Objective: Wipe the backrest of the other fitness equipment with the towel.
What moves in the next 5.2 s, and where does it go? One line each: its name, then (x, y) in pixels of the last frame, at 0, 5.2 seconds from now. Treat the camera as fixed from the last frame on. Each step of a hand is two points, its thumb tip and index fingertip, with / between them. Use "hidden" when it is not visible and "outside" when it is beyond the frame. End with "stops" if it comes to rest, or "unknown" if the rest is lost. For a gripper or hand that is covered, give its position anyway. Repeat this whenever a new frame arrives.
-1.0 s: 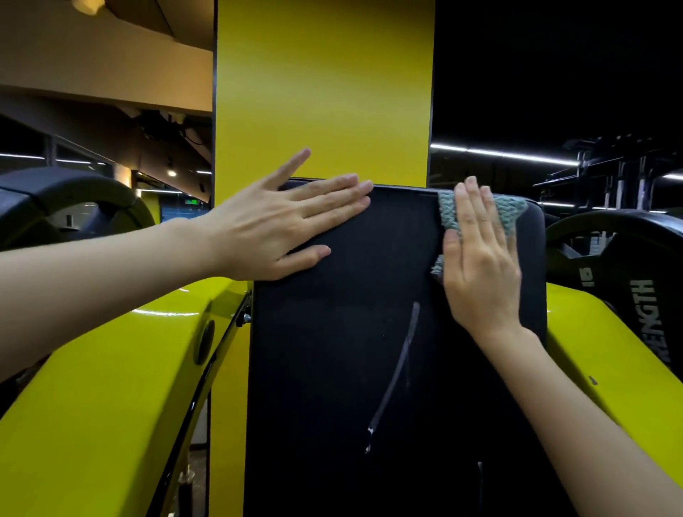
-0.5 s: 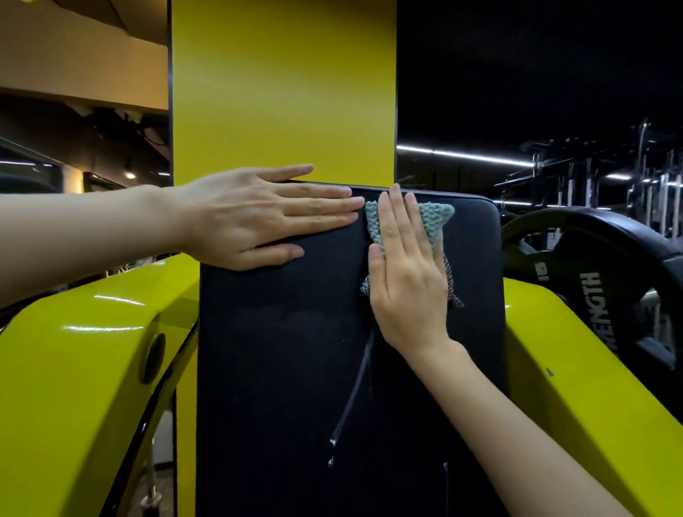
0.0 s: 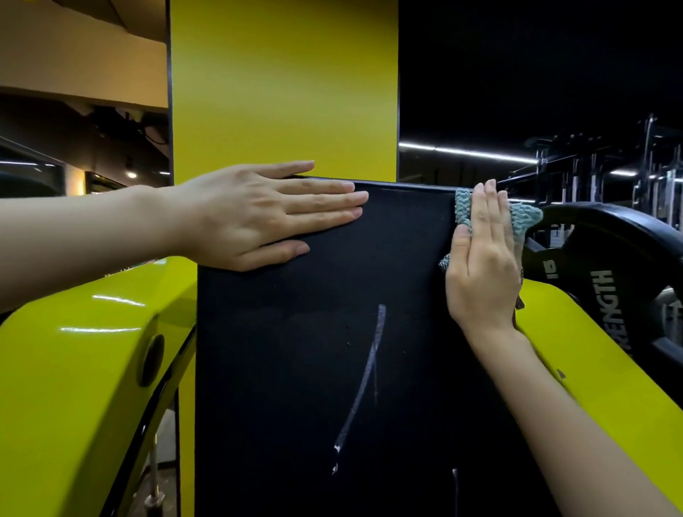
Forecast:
small teal knitted towel: (491, 226) (391, 321)
left hand: (307, 244)/(353, 206) (284, 238)/(333, 201)
right hand: (467, 226)/(487, 186) (361, 321)/(385, 277)

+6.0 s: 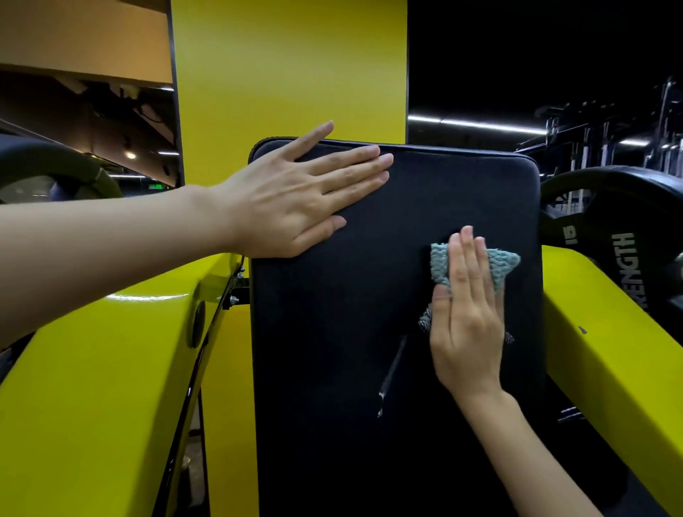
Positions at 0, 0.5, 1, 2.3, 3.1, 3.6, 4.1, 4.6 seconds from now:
small teal knitted towel: (470, 279) (409, 298) (485, 283) (475, 330) (525, 340) (524, 269) (514, 301) (501, 322)
left hand: (347, 214)/(385, 166) (360, 222)/(395, 169) (382, 252)/(417, 199) (405, 261)/(439, 208) (416, 267)/(448, 214) stops
right hand: (444, 283)/(458, 238) (380, 308)/(381, 261) (455, 279)/(480, 242) (448, 336)/(454, 291) (500, 345)/(512, 302) (501, 273)/(513, 231) (495, 301)/(501, 259) (469, 330)/(484, 286)

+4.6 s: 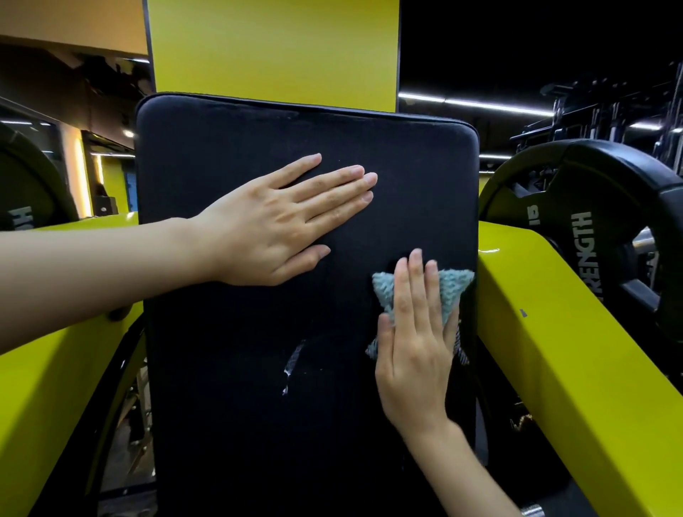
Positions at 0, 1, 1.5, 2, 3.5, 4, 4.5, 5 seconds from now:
small teal knitted towel: (420, 301) (398, 346) (357, 347) (315, 347) (230, 357) (203, 370) (327, 362) (256, 385)
left hand: (330, 241)/(367, 184) (291, 252)/(339, 213) unknown
right hand: (388, 308)/(407, 262) (367, 352)/(383, 303) unknown

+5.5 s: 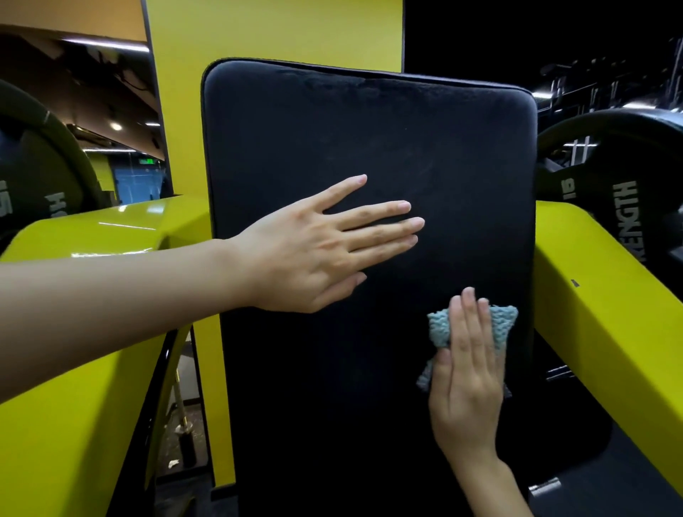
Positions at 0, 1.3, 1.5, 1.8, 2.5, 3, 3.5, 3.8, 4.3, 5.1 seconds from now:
small teal knitted towel: (471, 335) (502, 368) (499, 392) (520, 318) (505, 388) (487, 384) (492, 337) (459, 394) (489, 369) (486, 385)
left hand: (365, 269)/(412, 226) (433, 288)/(474, 243) (439, 289)/(480, 244) (444, 289)/(485, 244) (453, 293)/(491, 247) (455, 293)/(493, 247) (454, 293)/(494, 247) (454, 296)/(491, 250) (404, 331)/(446, 289) (405, 330)/(449, 288)
right hand: (449, 340)/(463, 298) (472, 373)/(489, 329) (470, 397)/(485, 353) (500, 320)/(513, 281) (477, 392)/(487, 349) (458, 394)/(467, 349) (468, 337)/(484, 295) (427, 397)/(439, 349) (466, 375)/(477, 333) (465, 394)/(469, 350)

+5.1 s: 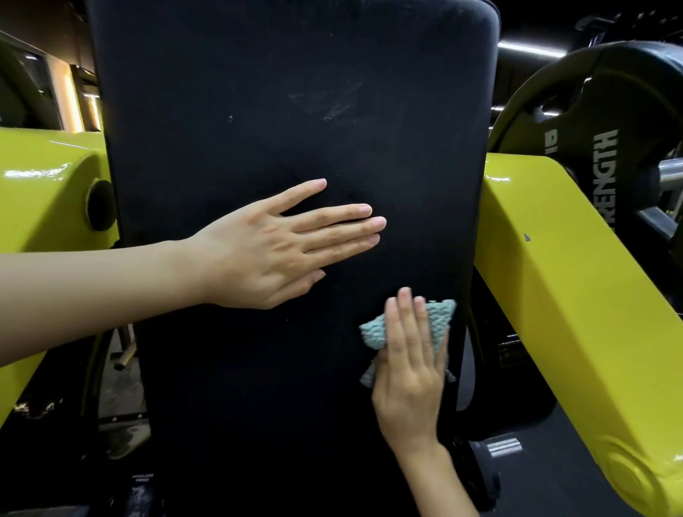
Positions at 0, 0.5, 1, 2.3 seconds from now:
small teal knitted towel: (410, 330) (354, 368) (449, 331) (370, 370)
left hand: (325, 265)/(375, 225) (336, 269)/(384, 227) (342, 273)/(389, 229) (354, 276)/(399, 232)
right hand: (389, 338)/(397, 294) (327, 372)/(339, 328) (429, 333)/(445, 294) (345, 375)/(356, 331)

